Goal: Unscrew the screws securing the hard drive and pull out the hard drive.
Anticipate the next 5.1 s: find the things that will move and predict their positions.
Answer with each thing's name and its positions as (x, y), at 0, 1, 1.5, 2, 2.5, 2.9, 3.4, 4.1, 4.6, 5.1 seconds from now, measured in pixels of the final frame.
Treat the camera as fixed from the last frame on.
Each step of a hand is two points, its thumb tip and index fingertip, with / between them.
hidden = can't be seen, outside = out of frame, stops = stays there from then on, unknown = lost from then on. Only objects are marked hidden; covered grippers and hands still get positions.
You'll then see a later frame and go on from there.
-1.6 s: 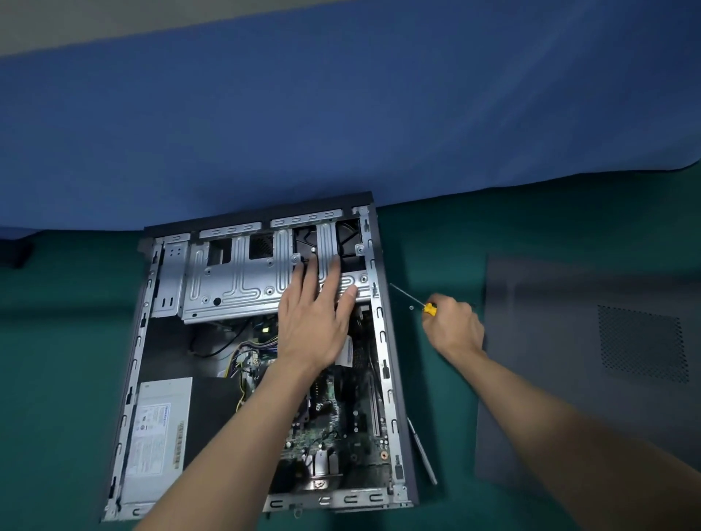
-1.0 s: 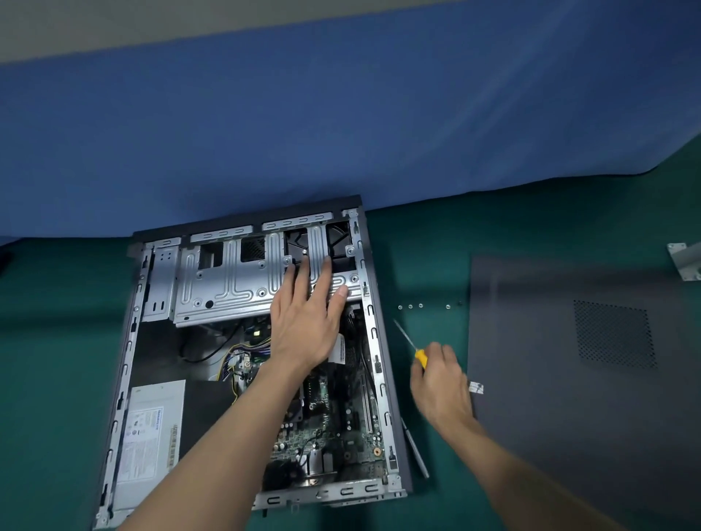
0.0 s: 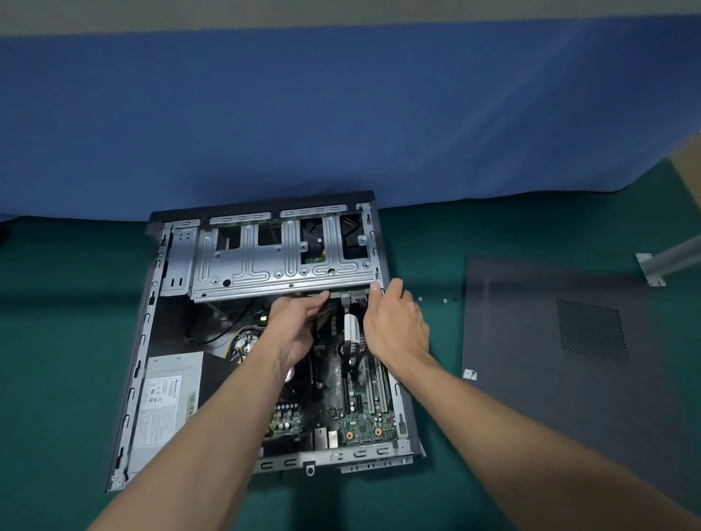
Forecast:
hard drive with green circuit board: (329, 263) (336, 306) (332, 324) (285, 335) (242, 308) (276, 228) (305, 234) (272, 236) (229, 224) (264, 231)
black SATA cable with white tag: (350, 328) (350, 328) (350, 328) (350, 328) (350, 328) (350, 328) (350, 328) (350, 328) (350, 328) (309, 300)
left hand: (334, 300)/(326, 297) (342, 334)/(315, 302) (339, 357)/(303, 312) (321, 349)/(289, 353) (297, 322)/(260, 329) (298, 269)/(270, 233) (335, 257)/(297, 241) (305, 254)/(269, 242) (270, 245)/(231, 229) (299, 250)/(263, 234)
right hand: (376, 282)/(386, 292) (376, 284)/(387, 294) (376, 284)/(387, 295) (377, 283)/(389, 294) (379, 287)/(391, 296) (365, 268)/(359, 282) (350, 280)/(337, 297) (348, 284)/(336, 304) (353, 305)/(333, 292) (308, 275)/(299, 307)

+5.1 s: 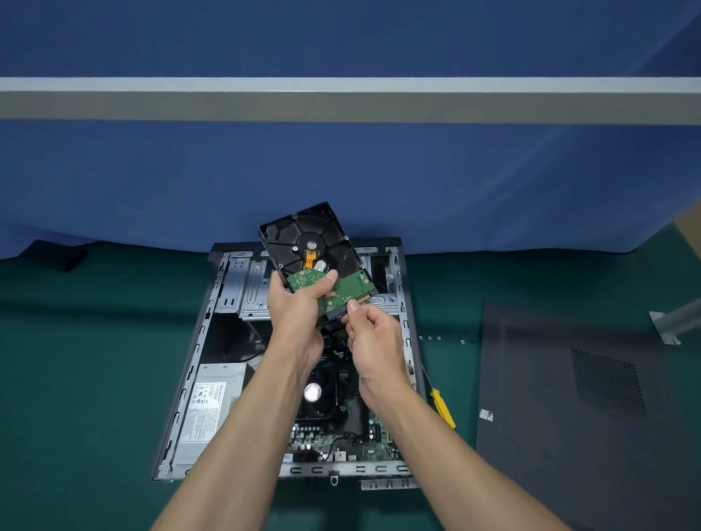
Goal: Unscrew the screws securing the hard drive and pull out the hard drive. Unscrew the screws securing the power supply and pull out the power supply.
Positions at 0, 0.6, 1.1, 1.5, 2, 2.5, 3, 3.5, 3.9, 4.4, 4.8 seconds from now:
yellow-handled screwdriver: (437, 399) (437, 399) (437, 399) (437, 399) (437, 399) (437, 399) (441, 385) (445, 370) (385, 399) (335, 428) (254, 477)
hard drive with green circuit board: (317, 261) (322, 249) (408, 271) (520, 319) (531, 342) (523, 339) (527, 348) stops
black SATA cable with white tag: (344, 323) (352, 360) (357, 383) (360, 397) stops
left hand: (342, 278)/(314, 264) (347, 258)/(315, 253) (427, 292)/(401, 274) (513, 367)/(509, 326) (436, 322)/(417, 299) (427, 330)/(415, 305) (431, 340)/(422, 314) (439, 398)/(427, 364) (322, 448)/(321, 424) (244, 457)/(249, 412) (193, 465)/(172, 480)
right hand: (347, 299)/(338, 326) (362, 313)/(352, 335) (457, 287)/(462, 282) (502, 309)/(509, 313) (501, 355)/(549, 338) (492, 349)/(544, 333) (447, 414)/(439, 392) (450, 380)/(446, 371) (384, 405)/(381, 394) (338, 437)/(339, 421) (239, 481)/(239, 480)

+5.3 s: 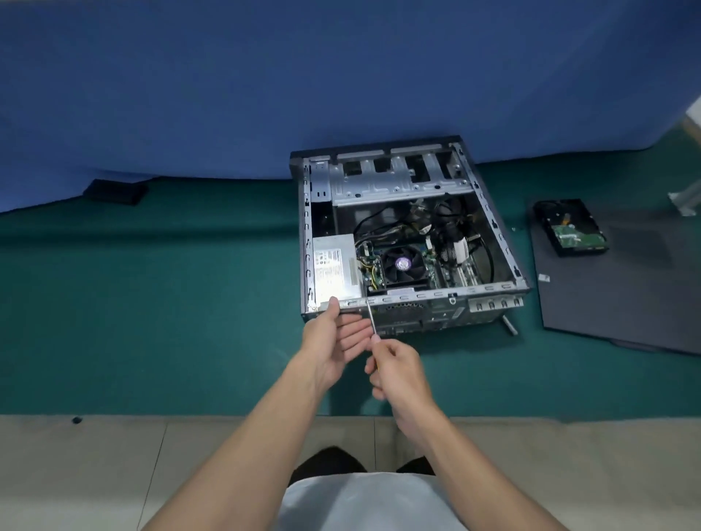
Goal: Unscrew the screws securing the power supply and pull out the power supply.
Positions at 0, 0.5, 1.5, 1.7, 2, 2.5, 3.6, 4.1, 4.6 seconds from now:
yellow-handled screwdriver: (375, 333) (371, 368) (370, 359) (362, 356) (363, 341) (365, 364) (370, 361) stops
left hand: (338, 302)/(363, 321) (338, 300)/(369, 319) (338, 299)/(366, 319) (338, 300)/(366, 320) (376, 327)/(373, 323) (367, 327)/(367, 320) stops
right hand: (373, 338)/(365, 358) (373, 351)/(358, 370) (370, 345)/(363, 362) (370, 346)/(357, 366) (367, 339)/(358, 363) (359, 377)/(356, 386) (359, 382)/(352, 378) (363, 379)/(358, 377) (364, 381)/(361, 378)

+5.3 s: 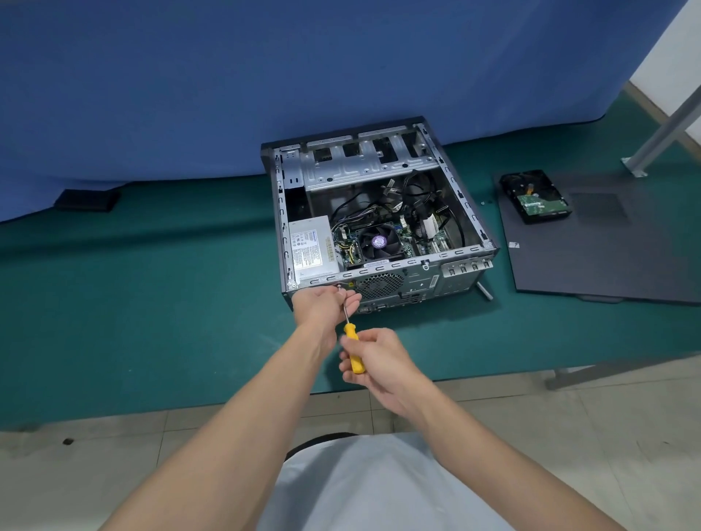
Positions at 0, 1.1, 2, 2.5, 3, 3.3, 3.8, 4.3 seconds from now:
yellow-handled screwdriver: (350, 332) (429, 302) (516, 213) (463, 199) (480, 183) (484, 176) (328, 323) (309, 338)
left hand: (341, 297)/(343, 291) (361, 282)/(362, 281) (387, 224)/(375, 245) (383, 221)/(378, 251) (383, 219)/(376, 250) (378, 234)/(375, 234) (294, 278)/(287, 301) (298, 280)/(310, 300)
right hand: (341, 341)/(342, 345) (397, 304)/(408, 312) (499, 215)/(502, 224) (463, 204)/(465, 206) (484, 188)/(486, 185) (476, 180)/(479, 180) (320, 324)/(315, 334) (309, 332)/(298, 346)

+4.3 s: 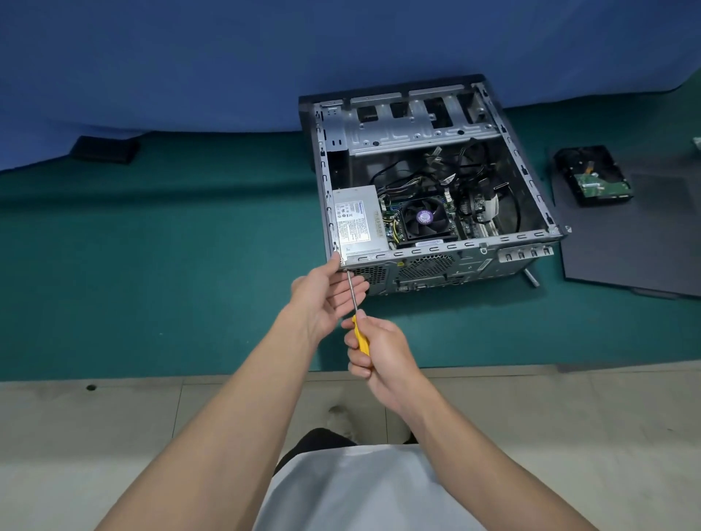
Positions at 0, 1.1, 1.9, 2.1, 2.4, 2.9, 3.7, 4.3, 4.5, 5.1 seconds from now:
left hand: (346, 256)/(355, 277) (346, 256)/(353, 277) (353, 281)/(353, 280) (352, 283)/(348, 277) (349, 282)/(352, 278) (350, 284)/(352, 278) (349, 286)/(346, 277) (346, 288)/(344, 277) (353, 286)/(344, 278) (346, 274)/(348, 278)
right hand: (356, 312)/(346, 327) (351, 314)/(343, 332) (345, 338)/(337, 351) (344, 337)/(349, 340) (339, 347)/(334, 345) (346, 343)/(335, 338) (347, 337)/(349, 333) (349, 337)/(340, 336) (342, 340)/(352, 331) (360, 325)/(352, 333)

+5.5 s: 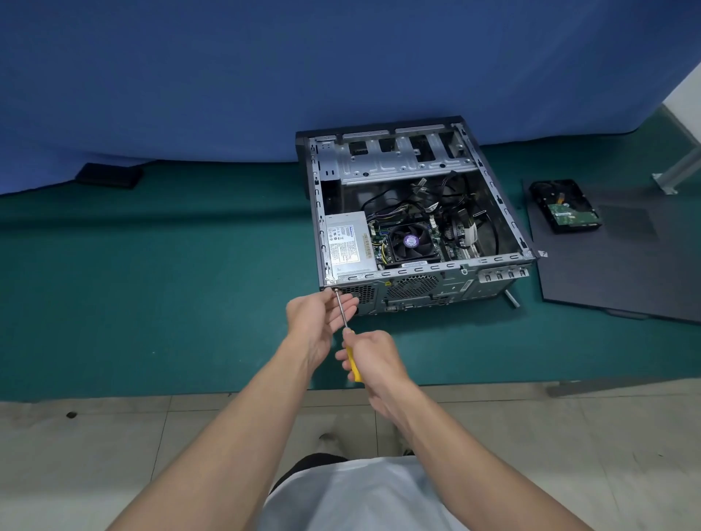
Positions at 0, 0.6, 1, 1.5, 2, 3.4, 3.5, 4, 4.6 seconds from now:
yellow-handled screwdriver: (348, 336) (357, 336) (447, 297) (534, 238) (520, 207) hidden hidden hidden hidden
left hand: (333, 297)/(341, 296) (341, 293)/(342, 296) (394, 288)/(394, 289) (487, 242)/(487, 233) (426, 188)/(406, 167) (407, 190)/(411, 165) (408, 190)/(412, 164) (406, 190)/(411, 165) (402, 191)/(411, 164)
right hand: (343, 333)/(338, 348) (350, 337)/(356, 342) (410, 285)/(416, 298) (495, 237)/(497, 239) (516, 214)/(516, 219) (464, 182)/(464, 195) (455, 210)/(454, 217) (455, 215)/(451, 219) (450, 213)/(449, 227)

